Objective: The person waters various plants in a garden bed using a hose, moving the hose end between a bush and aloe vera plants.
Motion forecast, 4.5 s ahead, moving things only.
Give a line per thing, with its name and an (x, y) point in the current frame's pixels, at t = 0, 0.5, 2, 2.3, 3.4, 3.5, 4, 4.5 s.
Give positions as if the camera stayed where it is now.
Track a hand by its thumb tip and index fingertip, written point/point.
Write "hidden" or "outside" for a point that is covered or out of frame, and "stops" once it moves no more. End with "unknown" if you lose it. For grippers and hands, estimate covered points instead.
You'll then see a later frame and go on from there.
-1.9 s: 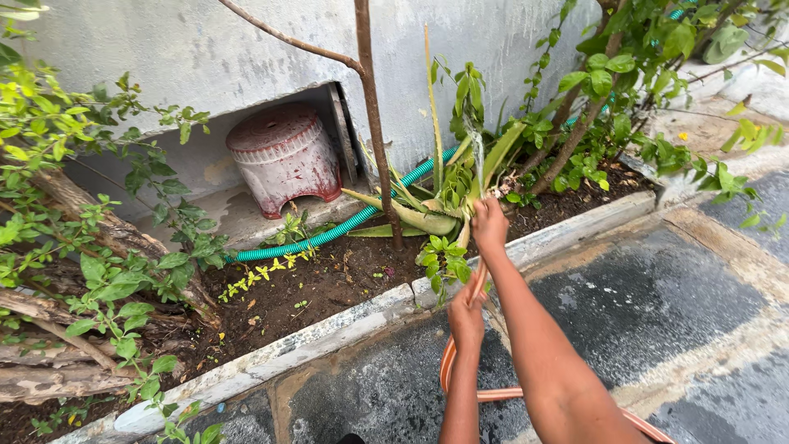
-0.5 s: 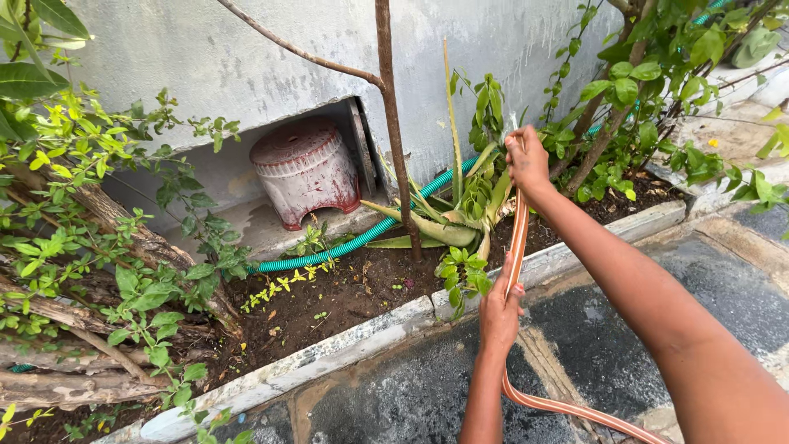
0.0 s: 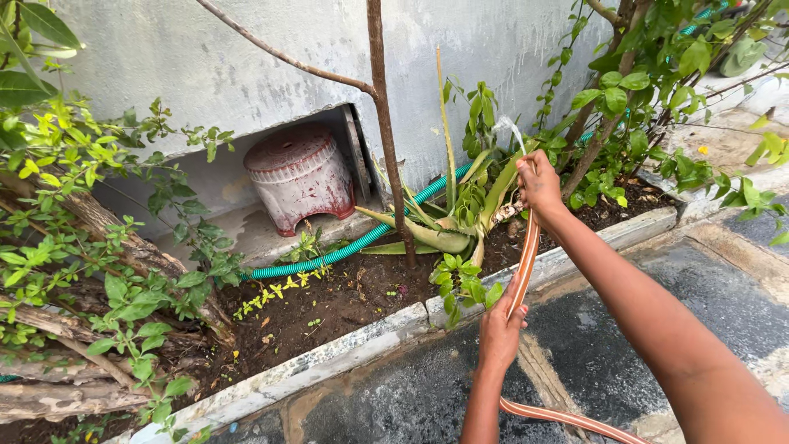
orange striped garden hose: (520, 284) (514, 285) (457, 340) (418, 374) (349, 412) (341, 406) (326, 387) (317, 370)
long leafy green branch: (133, 345) (133, 345) (133, 345) (133, 345) (133, 345) (133, 345) (123, 403) (150, 357)
left hand: (524, 308)/(515, 274) (521, 312)/(508, 274) (445, 298)/(436, 284) (365, 303)/(359, 292) (208, 334)/(183, 307) (195, 341)/(168, 316) (205, 349)/(182, 324) (218, 343)/(207, 332)
right hand: (518, 162)/(520, 163) (507, 158)/(509, 160) (418, 235)/(421, 236) (361, 258)/(366, 255) (226, 307)/(234, 300) (221, 309)/(230, 302) (214, 303)/(223, 293) (230, 300)/(237, 294)

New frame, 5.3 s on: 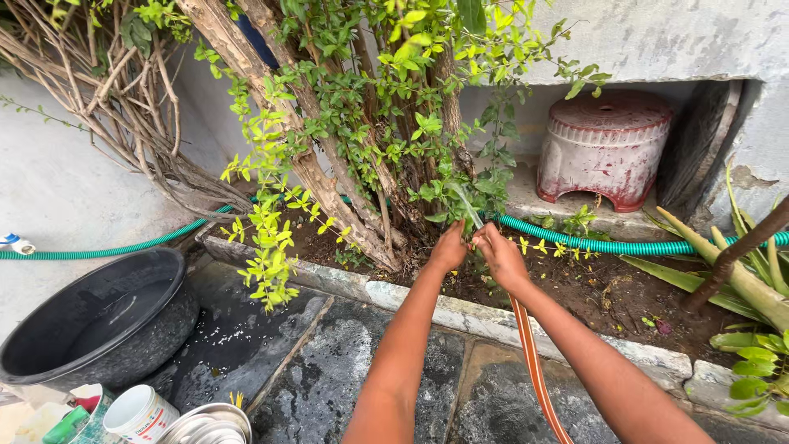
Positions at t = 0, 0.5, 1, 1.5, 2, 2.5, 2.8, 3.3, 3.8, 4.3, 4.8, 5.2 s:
orange striped garden hose: (531, 358) (530, 355) (534, 354) (535, 355) (533, 358) (534, 356) (536, 358) (540, 356) (531, 357) (534, 358) (541, 361) (547, 364)
long leafy green branch: (481, 224) (501, 215) (506, 212) (507, 212) (510, 218) (508, 214) (513, 211) (522, 199) (522, 196) (521, 194) stops
left hand: (468, 246)/(461, 217) (479, 228)/(474, 200) (481, 217)/(471, 192) (485, 219)/(478, 195) (486, 216)/(479, 201) (483, 211)/(479, 195) (485, 206)/(480, 190) (489, 200)/(480, 179) (492, 201)/(481, 177) (492, 200)/(478, 175) (489, 199)/(473, 174) (488, 200)/(471, 175)
right hand: (475, 239)/(480, 236) (480, 244)/(485, 243) (487, 242)/(493, 242) (488, 241)/(494, 241) (478, 245)/(482, 244) (490, 240)/(494, 246) (500, 237)/(503, 242) (521, 234)/(523, 241) (509, 241)/(510, 247) (527, 240)/(527, 248) (553, 235)/(554, 243) (570, 236)/(570, 245)

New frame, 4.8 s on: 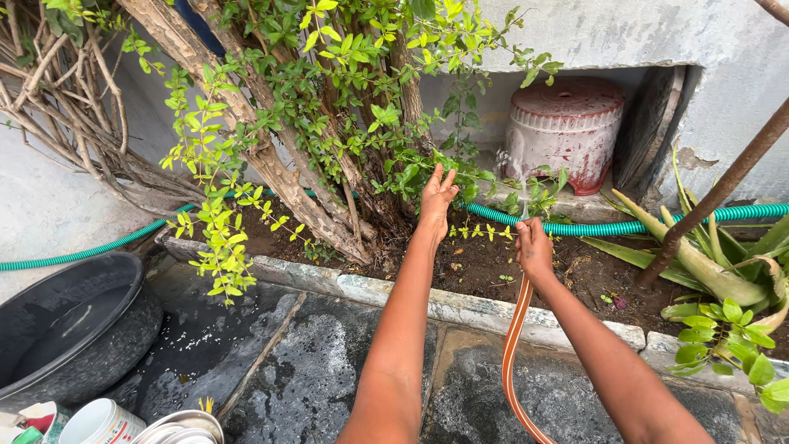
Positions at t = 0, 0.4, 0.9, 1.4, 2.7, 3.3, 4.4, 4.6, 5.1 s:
orange striped garden hose: (510, 345) (515, 347) (520, 348) (514, 348) (500, 352) (498, 353) (490, 358) (488, 359) (497, 357)
long leafy green branch: (478, 180) (477, 181) (477, 183) (477, 183) (485, 186) (483, 189) (470, 218) (462, 221) (446, 225)
left hand: (455, 190)/(439, 165) (455, 191)/(438, 165) (455, 190)/(438, 166) (457, 189)/(439, 165) (463, 188)/(444, 165) (462, 193)/(445, 169) (463, 221)/(468, 214) (465, 226)/(464, 232) (440, 219)/(430, 204)
right hand: (518, 223)/(519, 230) (534, 223)/(534, 231) (551, 220)/(552, 227) (535, 224)/(536, 233) (491, 233)/(491, 240) (488, 236)/(490, 243) (462, 248)/(463, 253) (457, 250)/(458, 255) (474, 238)/(475, 245)

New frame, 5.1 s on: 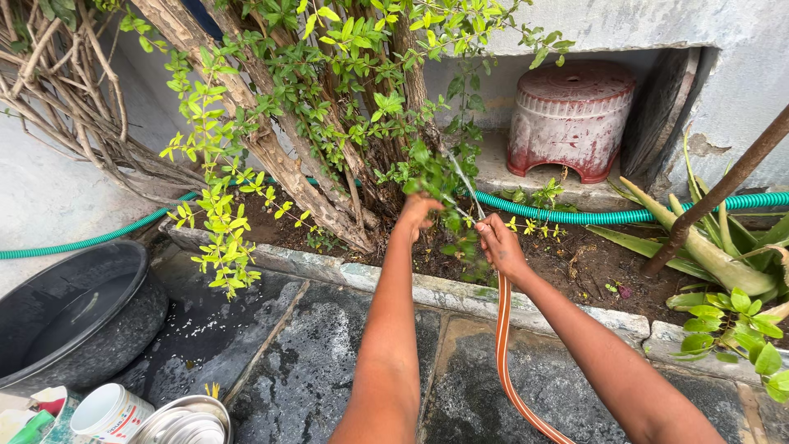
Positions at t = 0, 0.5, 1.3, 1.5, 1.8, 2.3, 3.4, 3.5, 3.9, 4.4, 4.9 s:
orange striped garden hose: (502, 345) (502, 343) (507, 345) (510, 342) (518, 337) (518, 327) (506, 323) stops
long leafy green branch: (451, 212) (412, 226) (413, 251) stops
left hand: (444, 206)/(434, 191) (419, 193)/(444, 161) (476, 182)/(470, 167) (482, 176)/(477, 162) (491, 172)/(486, 156) (520, 172)/(509, 156) (514, 178)/(485, 170) stops
right hand: (479, 226)/(480, 233) (477, 228)/(478, 236) (486, 218)/(487, 224) (486, 207)/(488, 213) (499, 193)/(501, 200) (513, 170)/(512, 173) (484, 177)/(491, 187) stops

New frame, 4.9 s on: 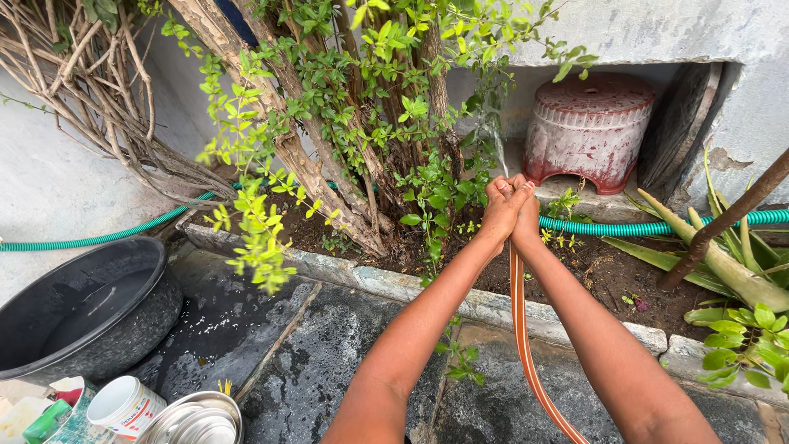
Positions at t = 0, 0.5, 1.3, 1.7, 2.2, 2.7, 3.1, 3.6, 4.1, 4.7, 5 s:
orange striped garden hose: (520, 331) (521, 331) (530, 332) (510, 342) (507, 347) (509, 343) (506, 347) (506, 350) (504, 352) (512, 348) (514, 347)
left hand: (530, 185)/(501, 178) (538, 177)/(504, 165) (523, 235)/(532, 252) (499, 255)/(514, 271) (499, 269)/(515, 287) (510, 289)/(521, 289) (512, 291)/(520, 299) (508, 294)/(516, 304) (509, 300)/(516, 306) (519, 303)/(522, 311) (522, 306)/(524, 318)
right hand: (500, 184)/(506, 193) (508, 174)/(510, 186) (499, 197)/(510, 184) (477, 215)/(494, 205) (496, 216)/(494, 222) (496, 195)/(498, 206) (495, 205)/(499, 213) (488, 211)/(487, 216) (497, 216)/(496, 221) (501, 224)/(500, 228) (502, 227)/(503, 231)

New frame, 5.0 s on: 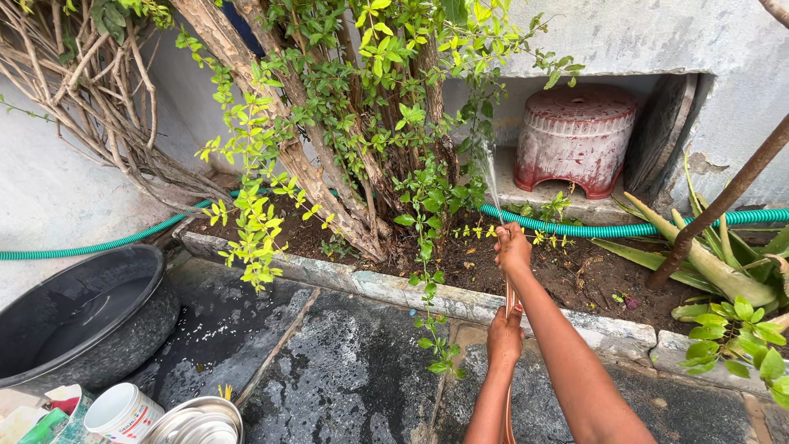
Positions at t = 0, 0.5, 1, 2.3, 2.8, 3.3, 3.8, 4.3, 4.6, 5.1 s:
orange striped garden hose: (510, 345) (509, 346) (515, 342) (510, 329) (502, 324) (493, 317) (486, 314) (481, 313) (477, 316) (462, 328)
left hand: (518, 304)/(520, 317) (517, 305)/(519, 315) (526, 311)/(525, 326) (519, 317)/(521, 325) (510, 311)/(511, 317) (499, 301)/(501, 305) (495, 293)/(495, 300) (488, 294)/(492, 298) (482, 295)/(486, 298) (467, 307)/(469, 308)
right hand: (498, 230)/(498, 233) (496, 231)/(495, 235) (504, 244)/(504, 249) (477, 245)/(476, 251) (472, 237)/(468, 243) (462, 223)/(460, 229) (453, 217)/(451, 221) (439, 221)/(436, 223) (430, 224)/(427, 227) (407, 241)/(406, 246)

